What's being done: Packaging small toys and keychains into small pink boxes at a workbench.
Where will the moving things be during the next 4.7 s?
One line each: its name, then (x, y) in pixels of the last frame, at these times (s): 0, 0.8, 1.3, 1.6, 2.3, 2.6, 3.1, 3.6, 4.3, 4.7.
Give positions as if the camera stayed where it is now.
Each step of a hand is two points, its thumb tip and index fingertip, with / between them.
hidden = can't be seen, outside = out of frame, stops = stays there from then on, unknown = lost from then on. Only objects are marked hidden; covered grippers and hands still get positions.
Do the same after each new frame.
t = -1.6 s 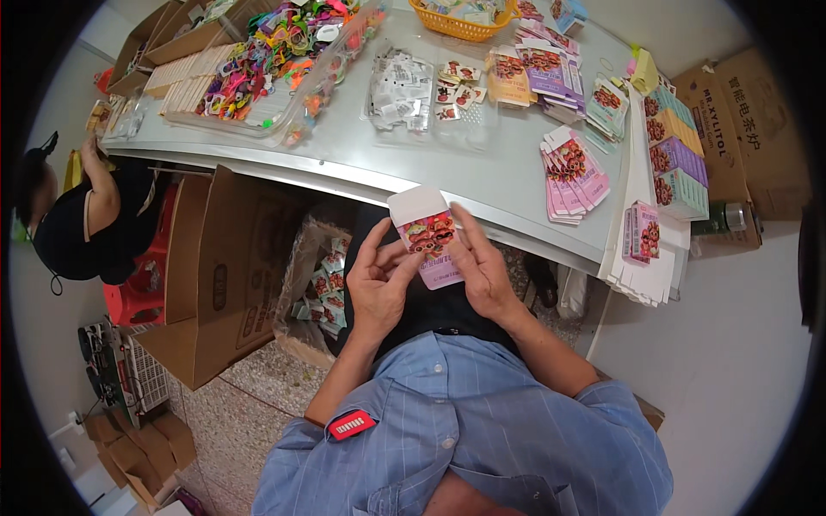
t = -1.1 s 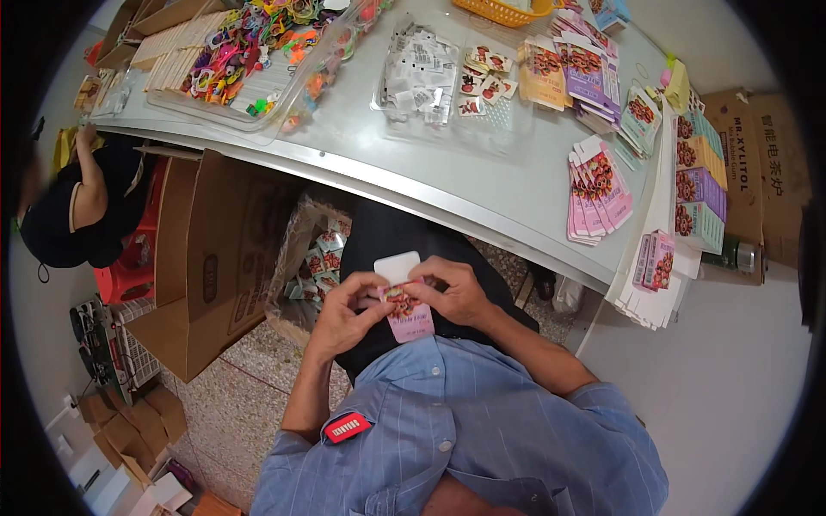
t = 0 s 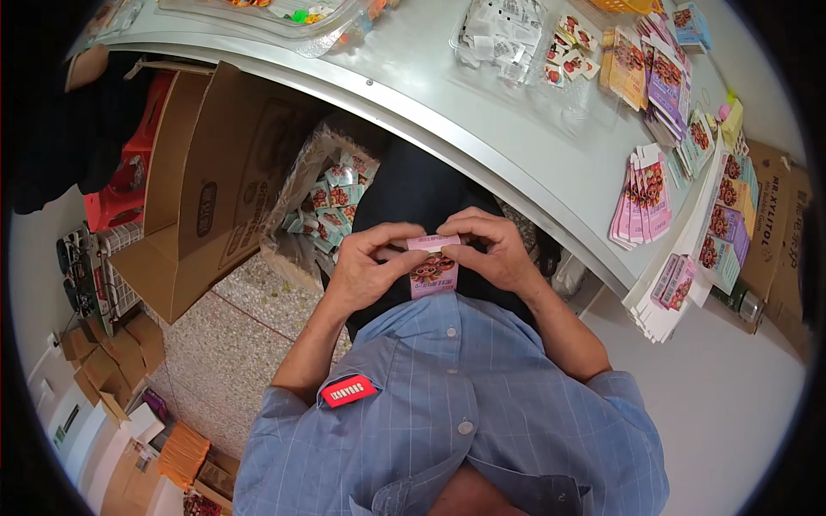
pink printed box: (434, 267) (434, 270) (422, 210) (408, 187) (453, 196) (451, 190) (494, 142) (498, 169) (481, 160) (473, 153)
pale green card packet: hidden hidden hidden hidden outside outside (574, 59) (526, 136) hidden hidden
left hand: (420, 256)/(423, 241) (418, 264)/(422, 249) (360, 222)/(377, 190) (407, 202)/(399, 176) (445, 212)/(444, 184) (443, 209)/(442, 184) (482, 163)/(471, 126) (486, 190)/(480, 151) (467, 180)/(461, 146) (463, 174)/(455, 140)
right hand: (448, 251)/(443, 239) (450, 263)/(442, 246) (452, 266)/(447, 260) (559, 140)/(563, 115) outside outside (621, 65)/(618, 59) (563, 135)/(569, 126) (498, 51)/(499, 26) (498, 47)/(511, 35)

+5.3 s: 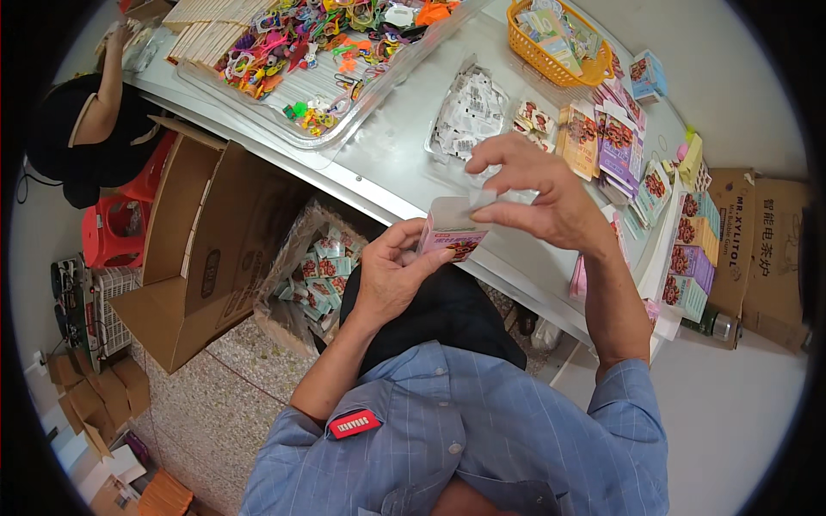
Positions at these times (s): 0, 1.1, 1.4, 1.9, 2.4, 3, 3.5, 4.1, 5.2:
pink printed box: (453, 235) (452, 238) (454, 252) (451, 253) (428, 222) (442, 232) (441, 232) (443, 227) (442, 223)
left hand: (445, 253)/(440, 222) (441, 261)/(435, 231) (438, 270)/(434, 239) (434, 272)/(429, 244) (425, 252)/(415, 218) (422, 254)/(418, 221) (428, 250)/(422, 222) stops
right hand: (485, 216)/(490, 197) (518, 169)/(519, 158) (516, 162)/(521, 157) (525, 141)/(531, 127) (498, 80)/(499, 60) (499, 88)/(496, 71) (451, 8)/outside (427, 35)/(412, 32) (391, 22)/(381, 19)

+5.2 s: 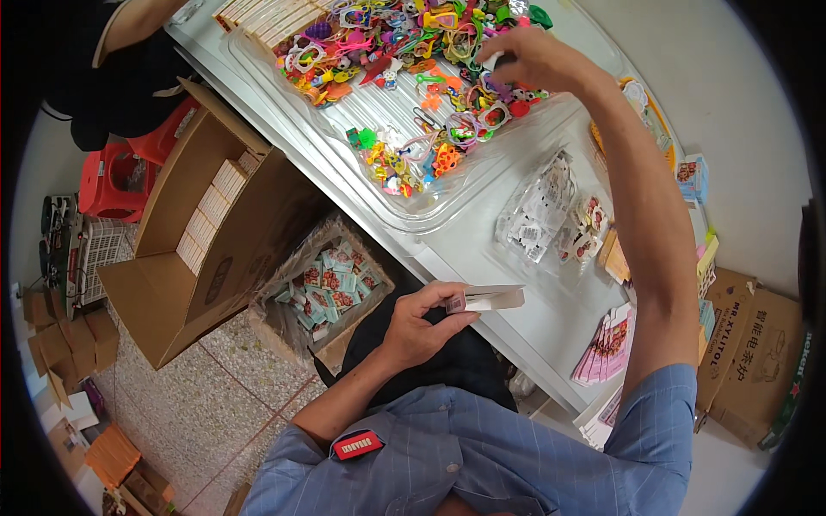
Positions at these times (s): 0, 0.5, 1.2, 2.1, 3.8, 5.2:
pink printed box: (487, 299) (481, 276) (472, 292) (495, 285) (516, 296) (519, 320)
purple and black toy keychain: (501, 62) (563, 102) (508, 296) (523, 301) hidden hidden
left hand: (466, 318)/(465, 290) (471, 304)/(465, 280) (476, 305)/(466, 286) (484, 307)/(480, 283) (492, 301)/(498, 279) (499, 320)/(510, 301)
right hand: (493, 65)/(480, 56) (559, 80)/(554, 71) (524, 289)/(532, 274) (553, 310)/(551, 288) (538, 340)/(545, 321) (536, 318)/(537, 308)

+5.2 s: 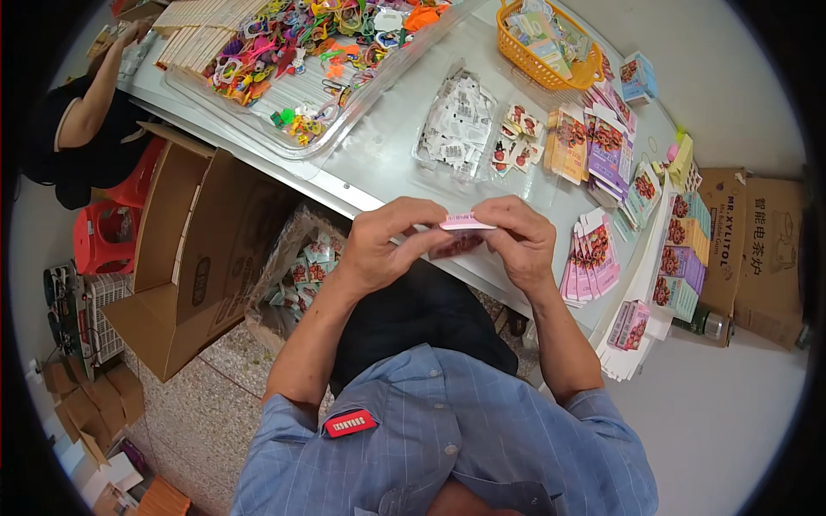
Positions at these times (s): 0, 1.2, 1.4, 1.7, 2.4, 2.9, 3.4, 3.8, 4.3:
pink printed box: (461, 233) (430, 340) (431, 338) (430, 341) (508, 301) (638, 335) (616, 334) (564, 334) (542, 330)
stack of pink boxes: (629, 325) (629, 325) (629, 325) (629, 325) (629, 325) (628, 324) (609, 319) (546, 324) (524, 319)
left hand: (438, 237)/(441, 214) (421, 323)/(424, 317) (420, 321)/(424, 316) (418, 331)/(423, 322) (480, 302)/(484, 280) (489, 297)/(492, 283) (552, 313)/(563, 288) (522, 342)/(545, 316) (509, 336)/(527, 308)
right hand: (483, 230)/(477, 217) (446, 321)/(439, 314) (445, 320)/(438, 313) (445, 327)/(439, 317) (495, 326)/(529, 297) (624, 332)/(644, 332) (584, 341)/(626, 335) (524, 355)/(571, 330) (508, 355)/(549, 325)

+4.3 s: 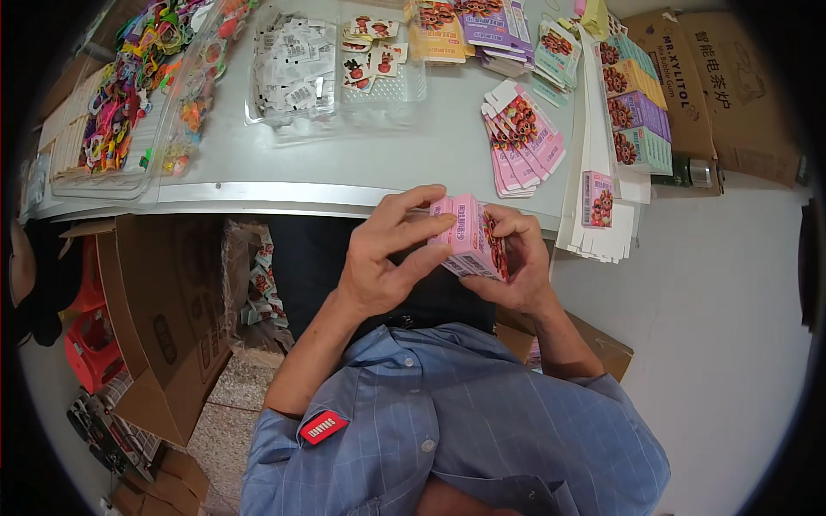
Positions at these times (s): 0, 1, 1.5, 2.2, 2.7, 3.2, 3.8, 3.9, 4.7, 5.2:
pink printed box: (484, 241) (619, 205) stops
pink printed box: (530, 126) (530, 126) (524, 121) (398, 231) (366, 244) (353, 267) (359, 300) (360, 301) (359, 308) (349, 292)
stack of pink boxes: (463, 236) (603, 199) stops
left hand: (446, 263)/(452, 223) (424, 229)/(421, 197) (408, 235)/(408, 211) (426, 301)/(418, 185) (401, 249)/(372, 213) (333, 279)/(314, 252) (332, 291)/(328, 276) (331, 291)/(328, 277) (333, 298)/(335, 288) (339, 316)/(329, 295)
right hand: (464, 283)/(495, 232) (604, 206)/(636, 198) (525, 137)/(553, 101) (429, 227)/(409, 218) (386, 268)/(370, 266) (368, 256)/(358, 222) (364, 278)/(360, 270) (366, 274)/(360, 265) (356, 282)/(349, 280) (369, 298)/(351, 279)

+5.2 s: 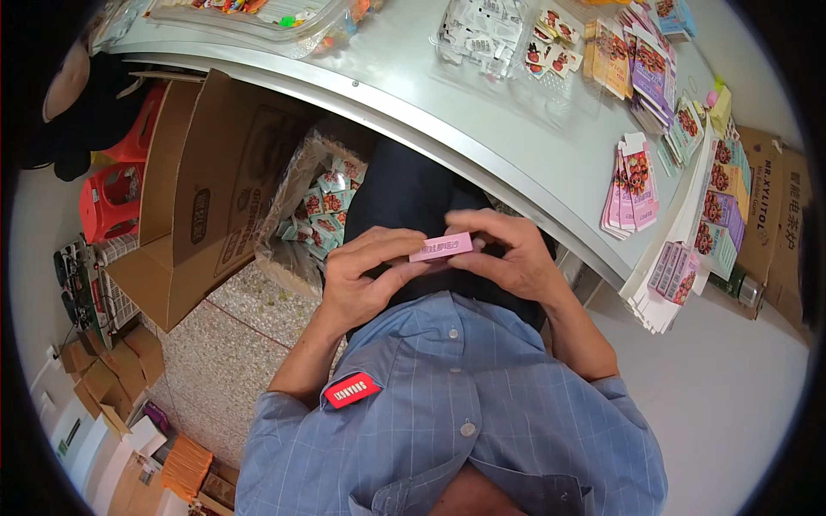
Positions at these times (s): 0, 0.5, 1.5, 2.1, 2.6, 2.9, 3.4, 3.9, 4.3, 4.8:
pink printed box: (440, 249) (431, 213) (444, 165) (467, 128) (478, 148) (466, 147) (464, 150) (467, 151) stops
green and blue card packet: hidden hidden outside outside (485, 134) hidden hidden hidden hidden hidden
small cartoon sticker: hidden hidden hidden hidden hidden hidden (560, 57) (574, 31) (516, 127) hidden
left hand: (418, 268)/(420, 243) (415, 235)/(415, 199) (429, 202)/(425, 167) (446, 163)/(434, 120) (455, 181)/(449, 138) (445, 182)/(440, 142) (444, 183)/(437, 146) (447, 183)/(440, 146) stops
right hand: (459, 264)/(452, 237) (474, 242)/(478, 205) outside unknown

